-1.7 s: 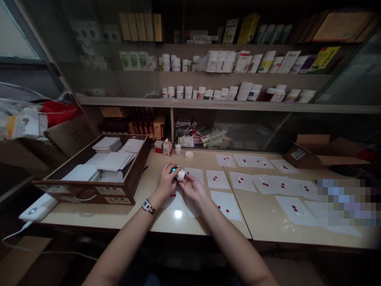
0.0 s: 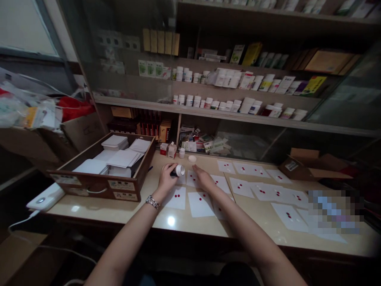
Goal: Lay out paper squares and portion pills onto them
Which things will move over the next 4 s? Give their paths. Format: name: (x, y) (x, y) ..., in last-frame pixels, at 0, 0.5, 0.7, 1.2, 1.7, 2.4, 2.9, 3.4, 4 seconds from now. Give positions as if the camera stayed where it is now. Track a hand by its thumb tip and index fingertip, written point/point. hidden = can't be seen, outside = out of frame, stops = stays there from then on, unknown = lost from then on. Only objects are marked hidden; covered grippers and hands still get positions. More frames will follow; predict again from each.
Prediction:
dark pill bottle with white neck: (177, 171) (188, 178) (189, 177) (187, 176) (187, 176) (185, 176) (182, 175) (181, 173) (185, 175)
left hand: (176, 175)/(178, 165) (184, 180)/(192, 176) (183, 179)/(192, 175) (182, 180)/(192, 174) (181, 181)/(191, 173) (182, 181)/(187, 170) (179, 180)/(184, 169) (182, 178)/(184, 167) (182, 179)/(189, 174)
right hand: (195, 173)/(192, 166) (193, 177)/(192, 175) (194, 178)/(192, 174) (192, 180)/(193, 174) (190, 183)/(192, 175) (213, 179)/(211, 171) (219, 186)/(215, 180) (214, 174)/(210, 171) unknown

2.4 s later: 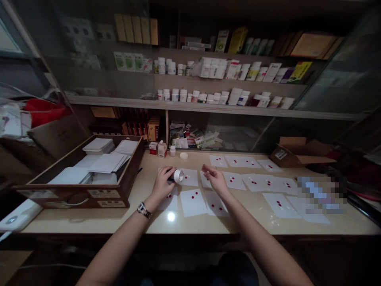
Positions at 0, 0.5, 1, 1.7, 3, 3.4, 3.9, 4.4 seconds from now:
dark pill bottle with white neck: (175, 176) (172, 175) (171, 174) (176, 175) (165, 171) (158, 168) stops
left hand: (173, 181)/(177, 170) (170, 180)/(174, 168) (172, 178)/(173, 167) (173, 179)/(180, 173) (166, 175)/(166, 164) (162, 172)/(159, 161) stops
right hand: (204, 176)/(202, 168) (211, 181)/(207, 176) (205, 171)/(201, 168) unknown

